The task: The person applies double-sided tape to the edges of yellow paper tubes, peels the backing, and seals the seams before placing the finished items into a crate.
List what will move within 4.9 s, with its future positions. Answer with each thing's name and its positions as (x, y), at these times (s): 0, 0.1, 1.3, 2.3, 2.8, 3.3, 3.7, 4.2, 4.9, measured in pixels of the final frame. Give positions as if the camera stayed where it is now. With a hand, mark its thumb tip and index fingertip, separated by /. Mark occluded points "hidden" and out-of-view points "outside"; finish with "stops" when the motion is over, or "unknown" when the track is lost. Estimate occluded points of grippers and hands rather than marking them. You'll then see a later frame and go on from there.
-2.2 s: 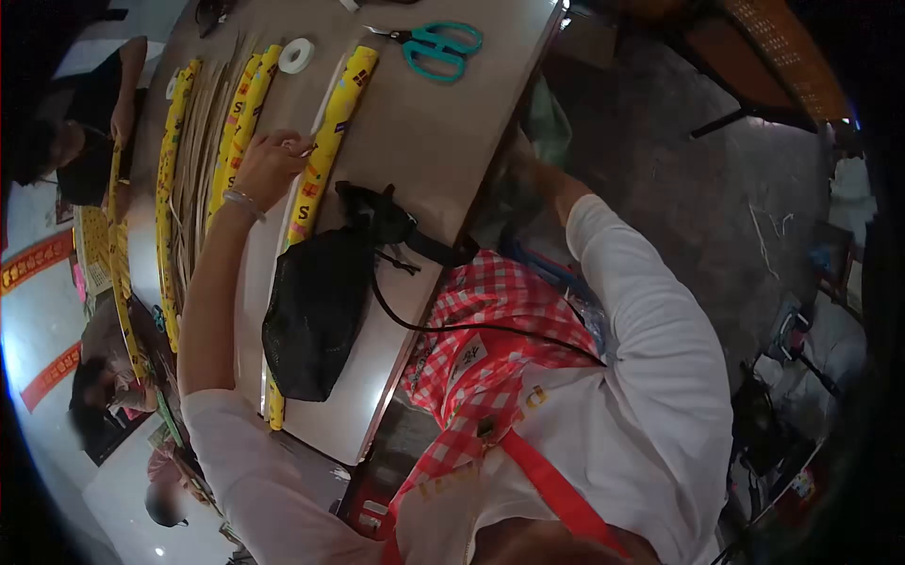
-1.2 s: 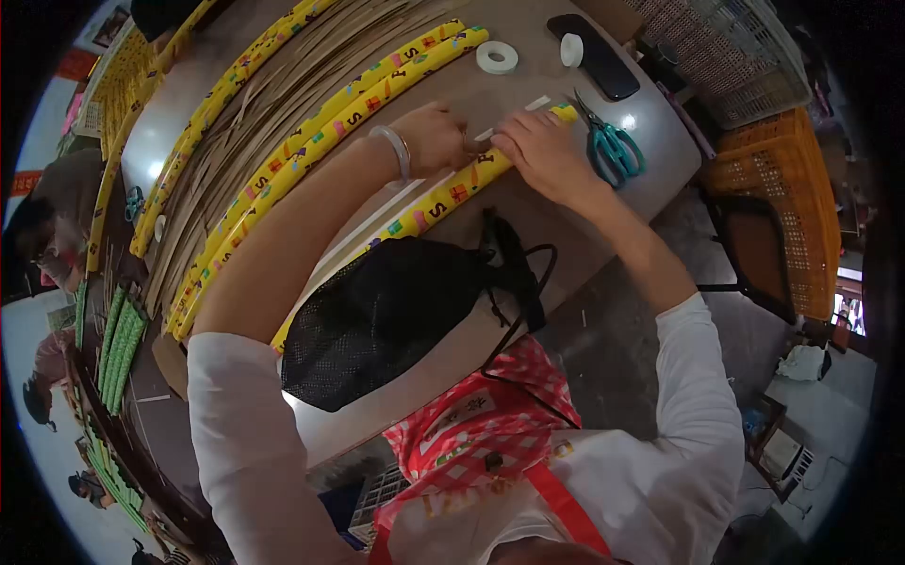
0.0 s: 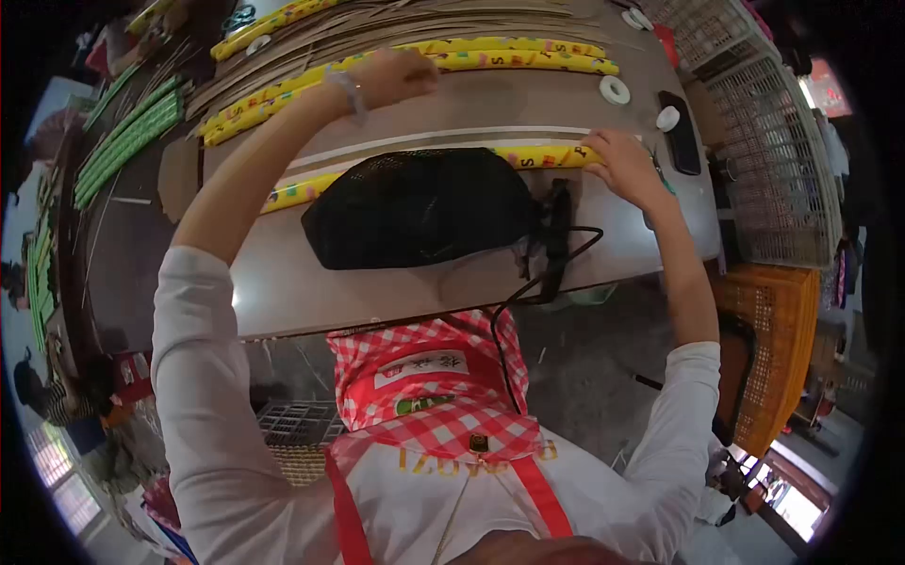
yellow patterned paper tube: (424, 153) (411, 153) (366, 169) (439, 149) (451, 147) (440, 150) (372, 159) (345, 180) (338, 173)
left hand: (431, 92)/(432, 83) (339, 130)/(339, 120) (269, 216)/(266, 191) (267, 213)/(265, 186) (268, 217)/(266, 193) (264, 216)/(264, 186) (266, 211)/(262, 187) (279, 221)/(270, 196) (284, 217)/(275, 177)
right hand: (593, 169)/(590, 145) (593, 169)/(589, 144) (575, 159)/(573, 129) (572, 162)/(574, 137) (569, 163)/(570, 142) (572, 162)/(575, 138) (576, 145)/(575, 131) (589, 153)/(586, 137) (575, 156)/(570, 139)

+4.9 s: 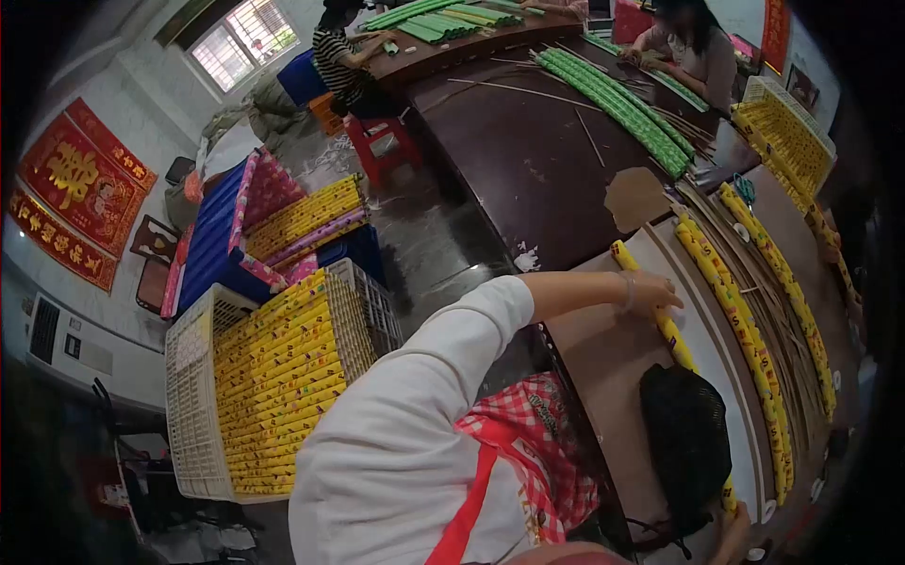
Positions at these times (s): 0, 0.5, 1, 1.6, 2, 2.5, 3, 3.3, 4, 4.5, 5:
yellow patterned paper tube: (687, 362) (687, 369) (702, 384) (697, 378) (718, 415) (722, 437) (716, 403) (698, 380) (697, 367) (703, 369) (715, 368)
left hand: (651, 330)/(680, 313) (651, 320)/(672, 307) (654, 320)/(664, 304) (657, 317)/(669, 306) (653, 316)/(664, 307) (651, 327)/(669, 311) (661, 322)/(670, 308) (660, 327)/(669, 302) (666, 322)/(672, 299) (677, 322)/(679, 290) (697, 311)/(699, 280)
right hand: (725, 512)/(735, 503) (725, 514)/(740, 503) (725, 512)/(739, 501) (730, 509)/(741, 497) (724, 516)/(739, 507) (726, 513)/(740, 503) (728, 517)/(740, 507) (730, 514)/(744, 501) (737, 506)/(747, 496) (739, 506)/(752, 490) (749, 496)/(758, 479)

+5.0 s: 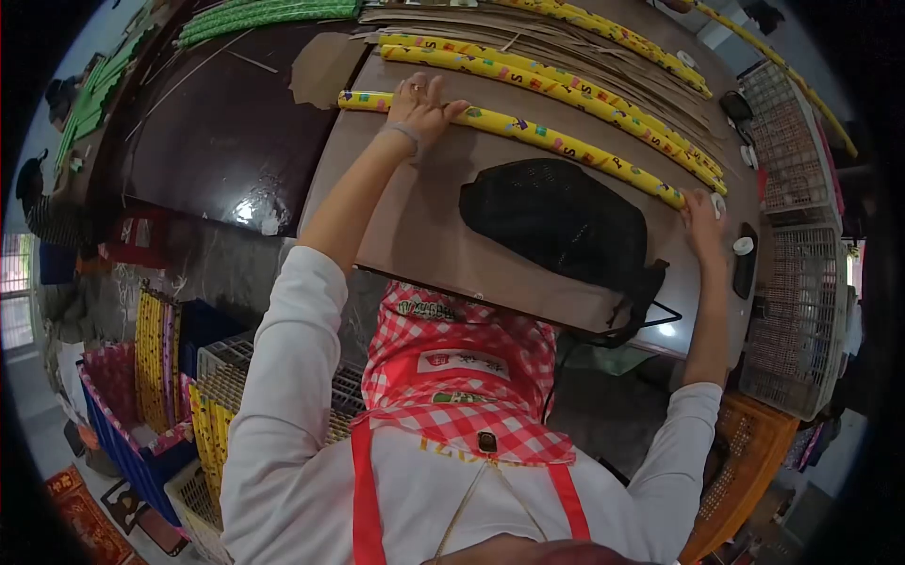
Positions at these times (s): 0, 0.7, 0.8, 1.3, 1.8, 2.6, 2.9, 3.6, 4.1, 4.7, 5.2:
yellow patterned paper tube: (534, 134) (551, 142) (553, 141) (570, 147) (569, 148) (568, 148) (567, 148) (551, 141) (554, 142) (544, 136) (542, 135)
left hand: (464, 104)/(442, 76) (454, 109)/(452, 98) stops
right hand: (685, 211)/(681, 191) (686, 218)/(687, 205) (685, 219)/(686, 203) (628, 186)/(628, 154) (639, 194)/(642, 166) (696, 233)/(730, 236) (689, 234)/(722, 231) (691, 228)/(717, 212) (596, 176)/(583, 148) (593, 168)/(581, 141) (576, 158)/(560, 126)

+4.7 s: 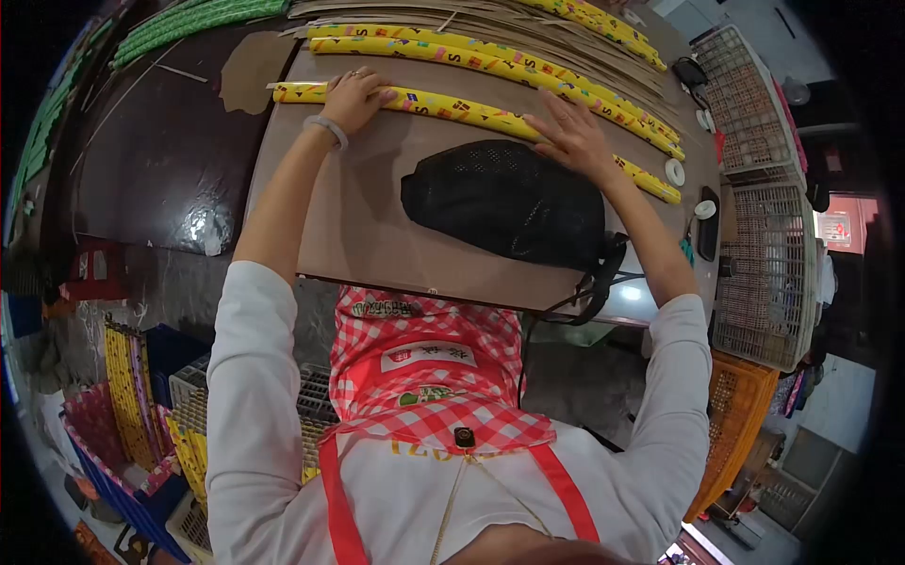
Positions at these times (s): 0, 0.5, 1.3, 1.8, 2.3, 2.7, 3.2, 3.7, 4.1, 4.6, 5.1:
yellow patterned paper tube: (488, 116) (486, 115) (477, 115) (465, 111) (455, 109) (467, 112) (490, 113) (514, 95) (523, 84) (503, 75) (503, 75)
white double-sided tape roll: (674, 172) (674, 172) (674, 172) (674, 172) (674, 172) (674, 172) (674, 172) (674, 172) (674, 172) (663, 163) (591, 136)
left hand: (392, 94)/(387, 86) (393, 94)/(388, 86) (395, 95)/(391, 85) (448, 102)/(444, 65) (222, 120)/(192, 117) (300, 87)/(280, 99) (283, 88)/(277, 92) (299, 118)/(291, 107) stops
right hand: (543, 144)/(528, 118) (523, 136)/(504, 104) (485, 132)/(449, 119) (503, 136)/(482, 94) (503, 134)/(484, 93) (502, 134)/(482, 95) (554, 142)/(545, 110) (547, 115)/(541, 95) (546, 102)/(541, 82) (655, 165)/(664, 159) (586, 147)/(589, 136)

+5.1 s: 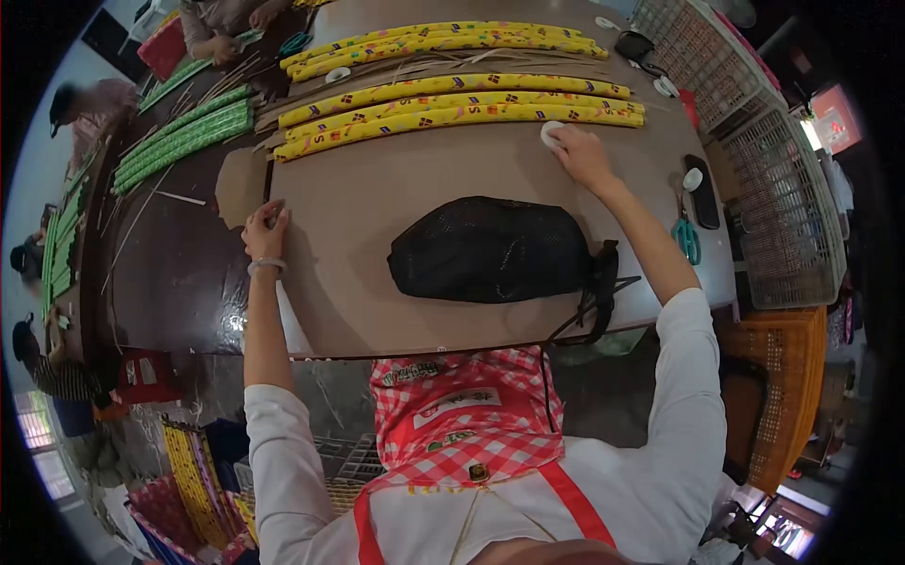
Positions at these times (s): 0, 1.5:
white double-sided tape roll: (553, 134) (541, 275)
left hand: (284, 213)/(275, 204) (350, 471)/(346, 468)
right hand: (556, 147)/(554, 135) (453, 435)/(431, 421)

